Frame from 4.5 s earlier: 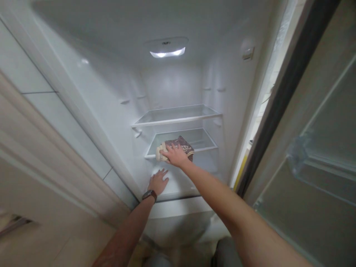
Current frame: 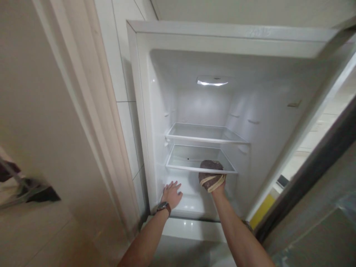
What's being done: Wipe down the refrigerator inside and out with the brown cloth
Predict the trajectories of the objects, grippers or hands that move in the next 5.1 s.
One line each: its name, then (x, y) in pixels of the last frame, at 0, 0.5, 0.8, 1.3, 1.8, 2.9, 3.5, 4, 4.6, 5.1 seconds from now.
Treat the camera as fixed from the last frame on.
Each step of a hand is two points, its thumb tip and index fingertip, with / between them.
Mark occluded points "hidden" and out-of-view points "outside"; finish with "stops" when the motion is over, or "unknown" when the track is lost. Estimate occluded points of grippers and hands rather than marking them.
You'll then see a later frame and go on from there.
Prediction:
brown patterned cloth: (212, 175) (224, 175) (206, 166) (187, 159) stops
right hand: (220, 169)/(217, 168) (228, 165)/(222, 167) (192, 166)/(195, 164) (176, 159)/(178, 155) (210, 165)/(209, 161) (206, 161)/(205, 156) (207, 161)/(206, 156) (208, 161)/(207, 158) (208, 161)/(207, 156) (209, 162)/(206, 155)

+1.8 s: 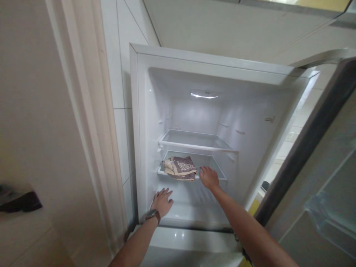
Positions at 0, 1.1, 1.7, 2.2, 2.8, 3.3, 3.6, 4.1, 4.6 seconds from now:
brown patterned cloth: (179, 168) (179, 168) (179, 168) (179, 168) (179, 168) (179, 168) (179, 168) (180, 165) (174, 161)
right hand: (201, 172)/(200, 167) (197, 168)/(197, 163) (198, 167)/(198, 163) (199, 167)/(199, 164) (199, 167)/(198, 163) (200, 168)/(198, 162) (200, 164)/(198, 161) (168, 172)/(170, 163) (179, 157)/(179, 154)

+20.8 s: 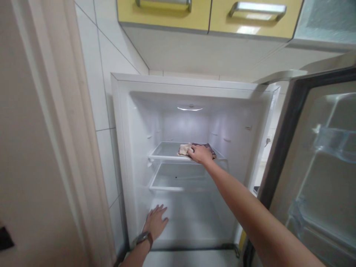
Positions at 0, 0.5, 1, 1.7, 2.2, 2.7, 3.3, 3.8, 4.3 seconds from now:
brown patterned cloth: (196, 151) (196, 151) (196, 150) (196, 150) (196, 150) (196, 150) (196, 150) (194, 149) (187, 151)
right hand: (188, 150)/(191, 151) (188, 150)/(191, 149) (189, 150)/(191, 150) (188, 150)/(191, 150) (189, 150)/(191, 150) (188, 150)/(191, 150) (187, 152)/(191, 149) (188, 148)/(192, 149) (181, 152)/(185, 153)

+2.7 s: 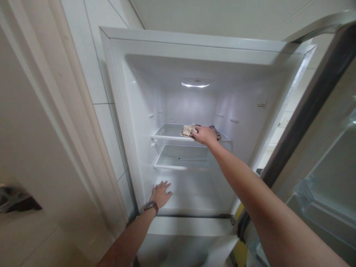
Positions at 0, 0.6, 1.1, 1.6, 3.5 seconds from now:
brown patterned cloth: (200, 132) (200, 132) (198, 131) (190, 132) (213, 140)
right hand: (192, 131)/(195, 132) (190, 133)/(194, 131) (192, 129)/(196, 132) (184, 132)/(189, 134) (218, 137)/(212, 133)

